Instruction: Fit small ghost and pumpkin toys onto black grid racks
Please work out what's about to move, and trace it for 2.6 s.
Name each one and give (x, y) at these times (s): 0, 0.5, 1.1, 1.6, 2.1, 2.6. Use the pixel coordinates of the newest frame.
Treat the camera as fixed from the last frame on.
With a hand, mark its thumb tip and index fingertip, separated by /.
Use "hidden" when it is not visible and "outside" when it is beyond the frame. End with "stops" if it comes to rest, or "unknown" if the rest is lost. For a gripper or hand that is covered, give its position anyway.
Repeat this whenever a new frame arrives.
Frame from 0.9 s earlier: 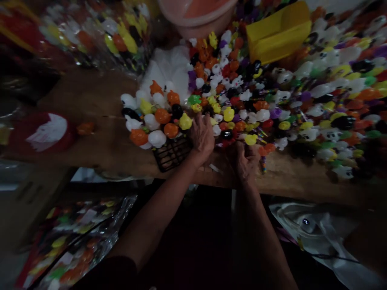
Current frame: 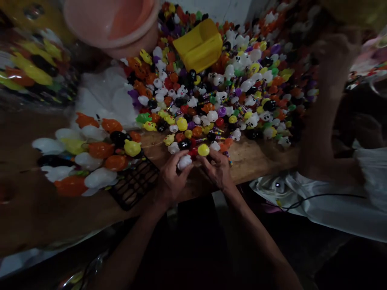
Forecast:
black plastic grid rack with toys: (133, 182) (133, 182) (133, 182) (142, 174) (141, 173) (142, 167)
black round-headed toy: (184, 145) (184, 145) (184, 145) (161, 163) (187, 179) (180, 147)
small yellow round-headed toy: (204, 150) (203, 162) (194, 156) stops
white ghost toy with red mouth: (184, 163) (182, 167) (185, 162) (178, 150) stops
left hand: (190, 162)/(190, 152) (185, 168)/(187, 158) (185, 170)/(180, 156) (140, 199)/(139, 188) (135, 201)/(133, 191) (121, 164)/(106, 158)
right hand: (199, 157)/(201, 162) (202, 167)/(200, 166) (197, 140)/(199, 142) (168, 176)/(172, 173) (177, 181)/(172, 176) (175, 161)/(173, 161)

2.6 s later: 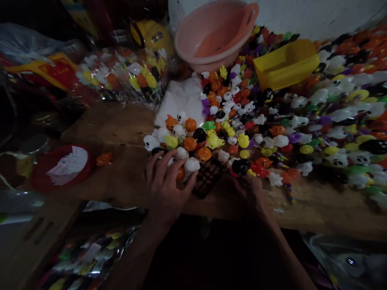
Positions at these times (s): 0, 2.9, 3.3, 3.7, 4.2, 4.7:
black round-headed toy: (241, 167) (248, 203) (240, 176) (241, 173) stops
right hand: (231, 178)/(228, 177) (247, 212)/(241, 195) (244, 179)/(237, 173) (304, 149)/(293, 146) (262, 106)/(253, 109) (249, 105)/(244, 99)

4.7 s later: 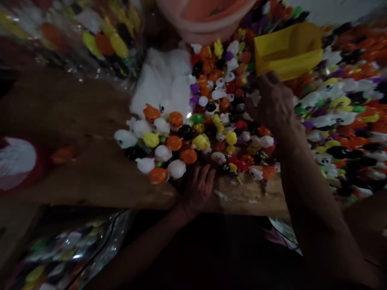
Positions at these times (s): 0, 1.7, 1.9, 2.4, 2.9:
white ghost stick toy: (255, 97) hidden (167, 156) (162, 154) (165, 153)
left hand: (211, 177)/(214, 168) (170, 182)/(168, 167) (172, 183)/(171, 168) (116, 165)/(123, 153) (120, 154)/(130, 144)

